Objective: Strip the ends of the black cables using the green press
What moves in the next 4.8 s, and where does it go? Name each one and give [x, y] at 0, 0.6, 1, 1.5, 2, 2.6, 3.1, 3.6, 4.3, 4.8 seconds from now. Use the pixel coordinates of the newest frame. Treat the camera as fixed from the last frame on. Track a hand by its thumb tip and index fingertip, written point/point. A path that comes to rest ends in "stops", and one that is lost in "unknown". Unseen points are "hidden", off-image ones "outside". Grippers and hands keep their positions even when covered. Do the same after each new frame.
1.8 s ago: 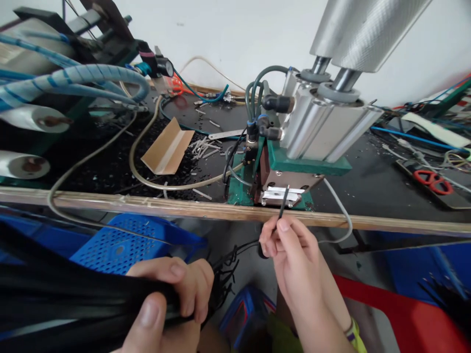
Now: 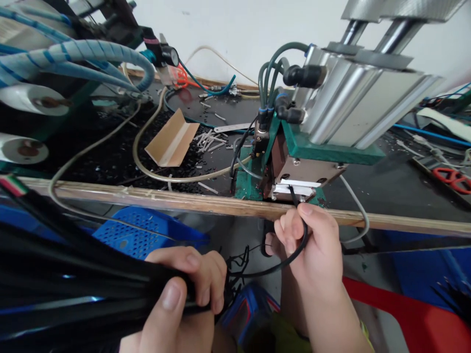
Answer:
bundle of black cables: [118, 292] [115, 298] [113, 302] [111, 306] [110, 306] [115, 303] hidden hidden [16, 350] [113, 292]
single black cable: [294, 255] [296, 255] [294, 257] [293, 252] [292, 252] [295, 251] [272, 259] [268, 284] [297, 259] [292, 248]
right hand: [297, 202]/[297, 241] [303, 200]/[306, 237] [298, 203]/[302, 243] [296, 199]/[297, 238] [295, 199]/[295, 238] [298, 200]/[298, 238] [283, 210]/[277, 243] [275, 233]/[270, 273] [300, 210]/[302, 250] [295, 198]/[292, 237]

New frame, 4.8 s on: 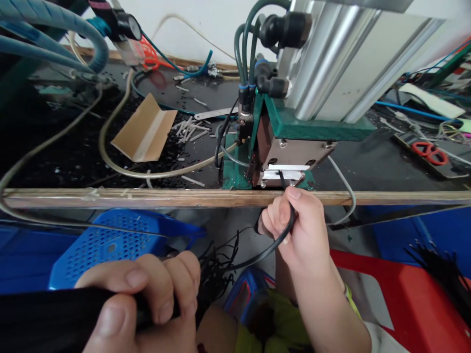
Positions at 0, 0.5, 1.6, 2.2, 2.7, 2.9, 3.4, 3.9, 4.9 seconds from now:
bundle of black cables: [74, 319] [78, 308] [71, 299] outside hidden hidden outside outside outside
single black cable: [283, 236] [283, 234] [280, 231] [272, 244] [236, 291] [226, 278] hidden hidden hidden
left hand: [115, 295]/[138, 288] [116, 265]/[135, 278] [124, 278]/[149, 278] [112, 278]/[143, 279] [30, 330]/[140, 302] [58, 336]/[137, 311] [98, 322]/[145, 313] [98, 321]/[140, 300] [136, 334]/[178, 317]
right hand: [283, 185]/[282, 225] [282, 183]/[285, 225] [279, 185]/[283, 224] [277, 186]/[280, 228] [234, 275]/[242, 305] [217, 260]/[238, 287] [243, 231]/[252, 257] unknown

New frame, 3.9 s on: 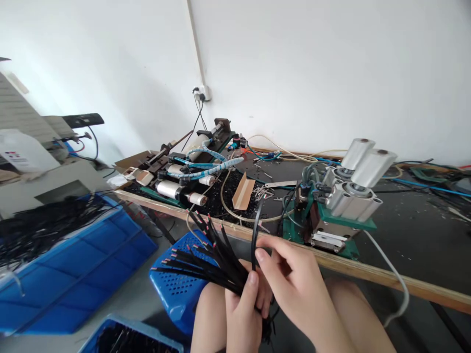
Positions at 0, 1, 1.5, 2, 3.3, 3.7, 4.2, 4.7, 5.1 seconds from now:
bundle of black cables: [230, 273] [242, 279] [241, 270] [244, 260] [244, 253] [250, 255] [262, 253] [268, 251] [268, 251]
single black cable: hidden [279, 258] [278, 249] [294, 261] [286, 272] [334, 273] stops
left hand: [253, 267]/[254, 274] [269, 275]/[271, 289] [268, 265]/[271, 279] [265, 253]/[264, 268] [269, 251]/[269, 251] [265, 252]/[267, 248] [276, 248]/[275, 249] [283, 246]/[282, 251] [281, 248]/[283, 254]
right hand: [258, 246]/[253, 249] [270, 247]/[281, 283] [293, 242]/[285, 236] [305, 247]/[301, 245] [300, 291]/[287, 286] [332, 257]/[334, 249] [333, 249]/[334, 249] [334, 251]/[333, 246] [336, 256]/[329, 254]

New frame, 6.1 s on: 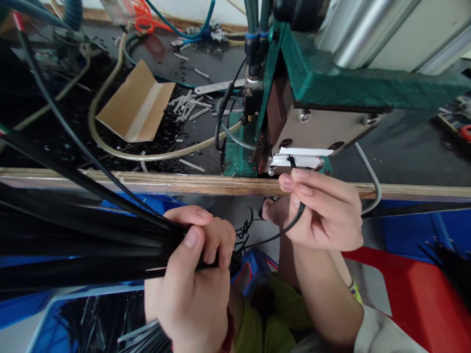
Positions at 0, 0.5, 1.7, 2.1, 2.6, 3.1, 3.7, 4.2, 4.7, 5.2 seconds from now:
bundle of black cables: [144, 250] [135, 254] [145, 245] [119, 249] [82, 283] [59, 294] [120, 251] [123, 250] [130, 245] [132, 245]
single black cable: [294, 222] [294, 221] [291, 218] [289, 231] [285, 296] [291, 247] [304, 238] [303, 227] stops
left hand: [197, 221]/[210, 226] [193, 221]/[205, 229] [200, 219]/[206, 226] [168, 217]/[199, 220] [166, 244]/[182, 251] [155, 253]/[169, 260] [183, 228]/[195, 239] [179, 229]/[193, 239] [178, 227]/[195, 235] [185, 224]/[199, 233]
right hand: [297, 188]/[292, 186] [298, 187]/[300, 187] [292, 190]/[298, 185] [291, 197]/[288, 198] [307, 276]/[276, 295] [290, 208]/[291, 217] [304, 207]/[303, 207] [297, 193]/[302, 199] [302, 189]/[302, 196] [295, 188]/[301, 194]

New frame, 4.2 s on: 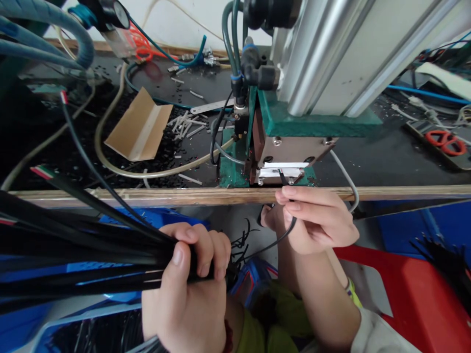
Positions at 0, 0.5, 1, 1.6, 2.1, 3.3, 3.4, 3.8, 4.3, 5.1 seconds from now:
bundle of black cables: [140, 257] [145, 252] [147, 252] [145, 251] [128, 261] [81, 314] [84, 312] [86, 299] [107, 275] [133, 257]
single black cable: [288, 230] [289, 229] [287, 229] [285, 229] [279, 235] [253, 325] [256, 306] [264, 255] [279, 249] [280, 229]
left hand: [183, 237]/[195, 246] [183, 235]/[197, 242] [189, 233]/[200, 240] [189, 233]/[199, 242] [183, 237]/[191, 245] [152, 280]/[167, 282] [156, 276]/[167, 279] [166, 265]/[176, 272] [184, 250]/[189, 260] [192, 237]/[199, 246]
right hand: [284, 201]/[286, 206] [286, 198]/[285, 203] [281, 196]/[284, 202] [280, 197]/[281, 204] [278, 203]/[278, 209] [245, 270]/[233, 289] unknown

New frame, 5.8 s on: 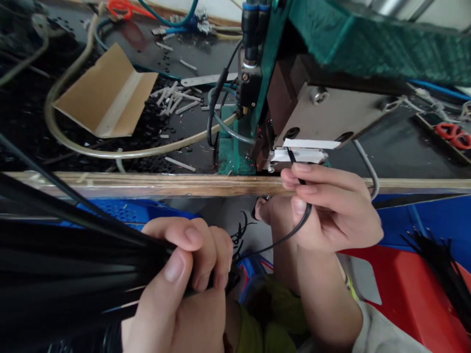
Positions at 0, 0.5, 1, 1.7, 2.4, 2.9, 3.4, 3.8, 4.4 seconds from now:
bundle of black cables: hidden [118, 279] [109, 277] [111, 272] [117, 278] [102, 286] [101, 275] hidden hidden
single black cable: [299, 226] [294, 225] [293, 227] [296, 226] [298, 235] [294, 237] [292, 229] [295, 218] [305, 221]
left hand: [181, 237]/[196, 254] [185, 242]/[198, 257] [183, 235]/[197, 255] [186, 233]/[194, 250] [187, 237]/[204, 253] [180, 246]/[185, 256] [180, 244]/[187, 254] [134, 250]/[141, 263] [138, 247]/[145, 267]
right hand: [294, 188]/[292, 190] [290, 184]/[295, 185] [293, 187]/[297, 186] [296, 189]/[299, 186] [293, 191]/[298, 189] [289, 193]/[294, 192] [286, 191]/[295, 189] [295, 187]/[298, 188] [301, 184]/[309, 185]

